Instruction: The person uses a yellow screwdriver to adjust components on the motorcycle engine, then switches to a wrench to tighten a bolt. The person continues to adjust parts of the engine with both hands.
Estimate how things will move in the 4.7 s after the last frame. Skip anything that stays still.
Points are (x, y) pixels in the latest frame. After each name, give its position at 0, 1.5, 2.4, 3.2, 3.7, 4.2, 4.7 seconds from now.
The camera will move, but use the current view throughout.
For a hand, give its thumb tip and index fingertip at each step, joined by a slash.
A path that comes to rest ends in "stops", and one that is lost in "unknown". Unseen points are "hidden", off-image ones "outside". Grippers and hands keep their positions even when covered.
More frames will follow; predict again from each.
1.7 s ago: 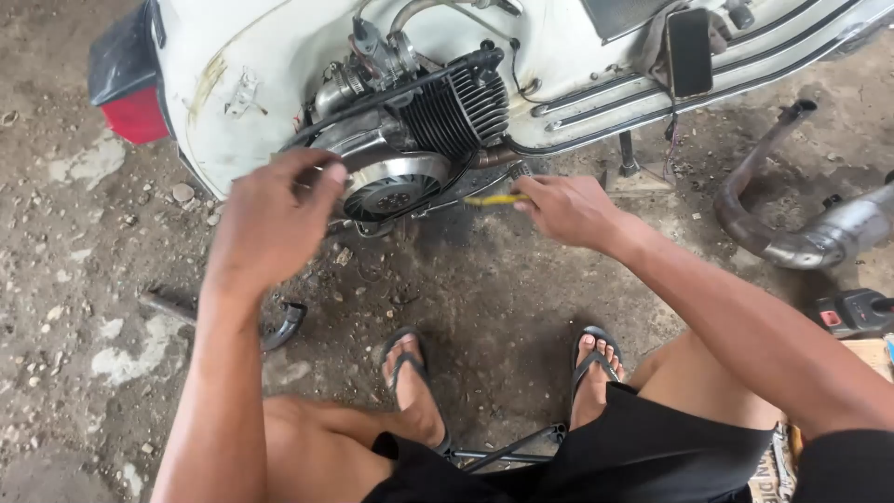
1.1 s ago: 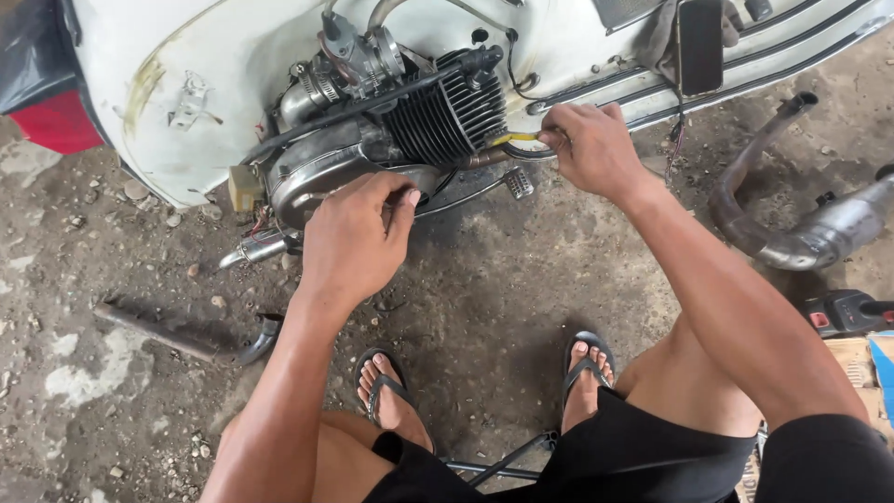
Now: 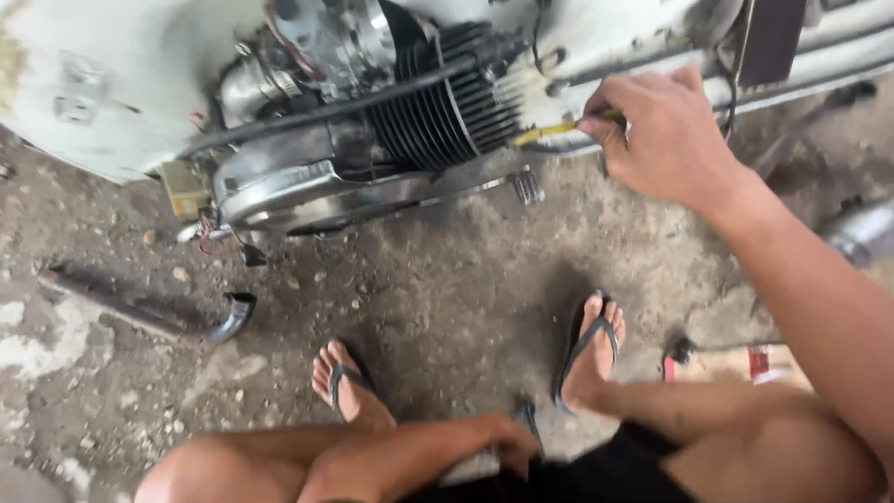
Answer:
yellow-handled brush: (562, 129) (557, 130) (556, 138) (585, 125) (538, 146) (551, 137) (538, 143)
black metal folding stool: (520, 436) (486, 388) stops
left hand: (524, 470)/(536, 452) (474, 292)/(477, 262) (489, 281)/(487, 256) (475, 281)/(473, 252) stops
right hand: (591, 122)/(601, 123) (549, 136)/(584, 129) (545, 142)/(586, 145) (578, 132)/(614, 129) (529, 152)/(567, 151) (545, 143)/(583, 144) (528, 147)/(566, 146)

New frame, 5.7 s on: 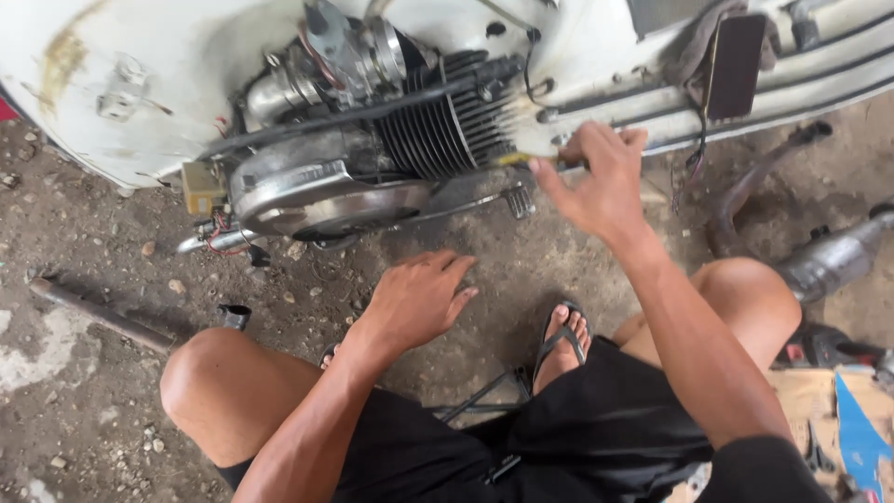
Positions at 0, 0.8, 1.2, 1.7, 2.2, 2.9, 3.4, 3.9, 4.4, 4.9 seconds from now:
yellow-handled brush: (538, 159) (560, 137) (524, 140) (526, 120) (560, 102) (532, 119) (544, 113) (559, 104) (503, 126) (543, 104)
left hand: (471, 288)/(469, 261) (468, 283)/(466, 254) (471, 283)/(467, 257) (475, 286)/(469, 259) (477, 285)/(472, 254) (478, 288)/(472, 257) (478, 288)/(471, 259) (478, 288)/(472, 258) (481, 291)/(476, 264) (453, 256)/(449, 233)
right hand: (536, 163)/(566, 161) (562, 144)/(594, 143) (514, 143)/(552, 143) (522, 121)/(558, 134) (558, 103)/(593, 117) (534, 122)/(568, 133) (541, 114)/(568, 123) (558, 106)/(589, 117) (495, 125)/(542, 140) (538, 101)/(577, 117)

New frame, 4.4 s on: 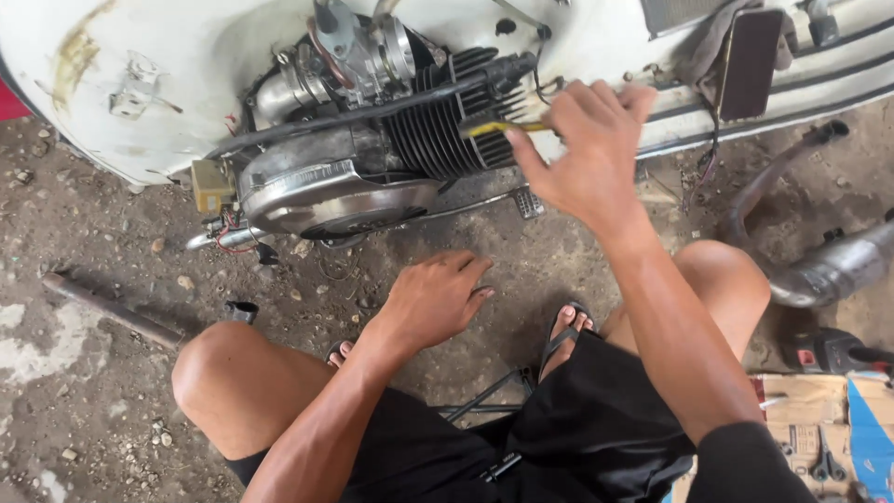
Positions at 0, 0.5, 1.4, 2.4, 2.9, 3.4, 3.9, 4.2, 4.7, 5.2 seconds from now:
yellow-handled brush: (517, 127) (558, 105) (551, 115) (550, 130) (574, 128) (529, 152) (561, 139) (534, 147) (563, 141) (545, 146)
left hand: (490, 292)/(486, 265) (463, 257)/(459, 233) (503, 306)/(494, 282) (501, 311)/(491, 284) (495, 310)/(492, 281) (497, 311)/(497, 285) (500, 314)/(490, 286) (500, 316)/(496, 283) stops
right hand: (508, 126)/(556, 142) (552, 102)/(593, 118) (546, 118)/(580, 129) (545, 134)/(579, 142) (572, 130)/(602, 129) (529, 158)/(557, 153) (557, 141)/(597, 152) (530, 146)/(573, 159) (557, 140)/(598, 152) (544, 144)/(584, 157)

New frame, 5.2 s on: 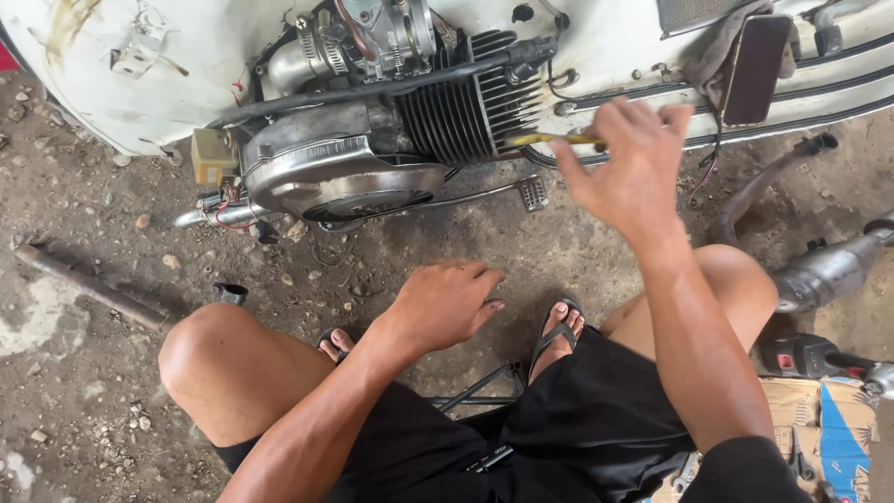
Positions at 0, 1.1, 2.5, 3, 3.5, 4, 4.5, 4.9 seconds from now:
yellow-handled brush: (555, 138) (547, 138) (509, 182) (484, 203) (482, 203) (484, 205) (492, 211) (580, 162)
right hand: (554, 136)/(592, 151) (548, 143)/(576, 141) (503, 160)/(516, 91) (494, 183)/(456, 127) (488, 175)/(460, 123) (492, 183)/(464, 126) (486, 185)/(463, 149) (563, 184)/(592, 112)

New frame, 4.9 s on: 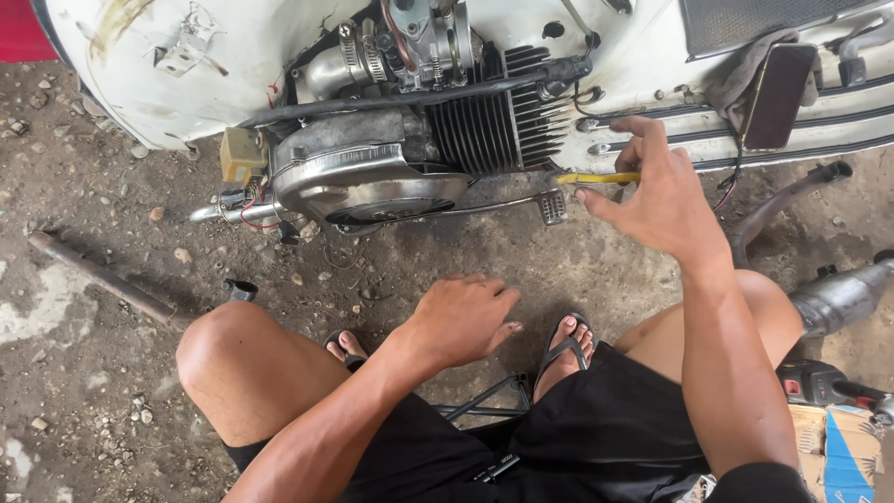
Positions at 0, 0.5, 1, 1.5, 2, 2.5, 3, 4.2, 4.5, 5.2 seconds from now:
yellow-handled brush: (603, 177) (584, 147) (602, 144) (582, 148) (590, 147) (582, 154) (560, 161) (579, 153) (575, 153) (612, 127)
left hand: (515, 327)/(512, 297) (513, 325)/(510, 297) (525, 326)/(514, 303) (523, 330)/(514, 306) (514, 326)/(507, 298) (508, 313)/(505, 284) (510, 315)/(508, 285) (510, 311)/(509, 283) (509, 312)/(508, 285) (507, 311)/(501, 280)
right hand: (586, 198)/(618, 129) (593, 150)/(621, 145) (610, 145)/(639, 151) (595, 150)/(620, 153) (602, 147)/(627, 147) (589, 159)/(614, 158) (568, 166)/(587, 161) (581, 155)/(600, 156) (578, 158)/(596, 158) (619, 127)/(647, 144)

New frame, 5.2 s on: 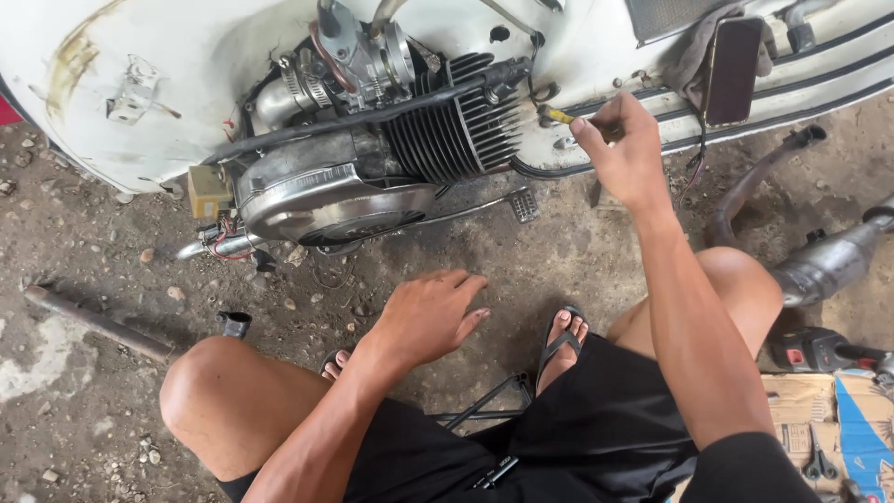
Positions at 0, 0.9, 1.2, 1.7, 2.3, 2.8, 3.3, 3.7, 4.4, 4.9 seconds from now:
yellow-handled brush: (568, 120) (559, 127) (550, 131) (562, 121) (557, 122) (558, 125) (556, 115) (564, 149) (540, 133) (529, 125)
right hand: (575, 119)/(605, 133) (565, 127)/(592, 140) (555, 131)/(582, 141) (568, 118)/(597, 134) (563, 124)/(592, 135) (565, 125)/(595, 136) (565, 122)/(578, 128) (565, 151)/(576, 155) (511, 147)/(556, 134) (502, 148)/(548, 127)

